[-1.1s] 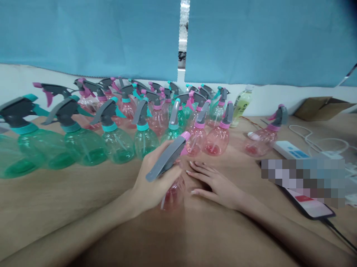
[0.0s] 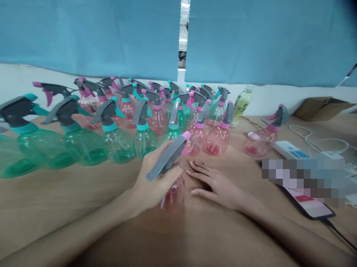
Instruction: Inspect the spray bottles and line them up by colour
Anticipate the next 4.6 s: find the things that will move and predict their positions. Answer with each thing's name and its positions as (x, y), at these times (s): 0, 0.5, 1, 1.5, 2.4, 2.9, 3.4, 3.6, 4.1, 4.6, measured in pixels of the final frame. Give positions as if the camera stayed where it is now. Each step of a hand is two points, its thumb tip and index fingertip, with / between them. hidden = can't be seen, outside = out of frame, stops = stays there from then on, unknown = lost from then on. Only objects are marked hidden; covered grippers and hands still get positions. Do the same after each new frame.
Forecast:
left hand: (178, 164)/(182, 157) (177, 164)/(183, 155) (178, 164)/(182, 157) (177, 164)/(180, 160) (176, 166)/(176, 164) (178, 166)/(180, 159) (179, 166)/(185, 156) (179, 166)/(184, 156) stops

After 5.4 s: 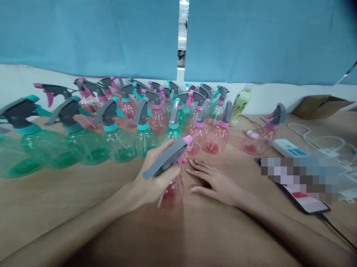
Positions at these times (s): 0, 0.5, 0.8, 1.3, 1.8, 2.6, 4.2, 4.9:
pink spray bottle with grey trigger head: (171, 178) (173, 177) (183, 176) (197, 175) (255, 163) (243, 132) (240, 131) (240, 131)
pink spray bottle with grey trigger head: (266, 134) (266, 134) (266, 134) (266, 134) (266, 134) (266, 134) hidden (247, 166)
left hand: (175, 165)/(174, 164) (178, 165)/(183, 157) unknown
right hand: (194, 193)/(186, 170) (194, 192)/(187, 170) (194, 193)/(188, 170) (206, 209)/(197, 170) (245, 183)/(247, 152) (241, 138)/(246, 124) unknown

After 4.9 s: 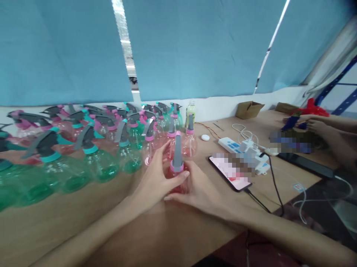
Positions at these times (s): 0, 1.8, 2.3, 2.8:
pink spray bottle with grey trigger head: (177, 171) hidden (110, 198) hidden
right hand: (168, 200)/(176, 166) (153, 201)/(150, 181) stops

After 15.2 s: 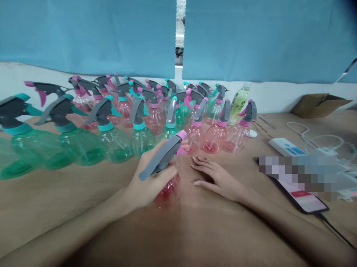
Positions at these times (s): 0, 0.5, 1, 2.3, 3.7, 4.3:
pink spray bottle with grey trigger head: (167, 177) (162, 176) (156, 176) (278, 163) (270, 129) (285, 129)
left hand: (177, 165)/(176, 160) (174, 165)/(175, 163) (174, 168)/(179, 161) (281, 165)/(265, 137) (238, 171)/(236, 162) (196, 173)/(199, 165)
right hand: (197, 186)/(190, 167) (197, 186)/(190, 167) (197, 185)/(190, 166) (240, 190)/(242, 167) (262, 141)/(278, 123) (198, 174)/(194, 160)

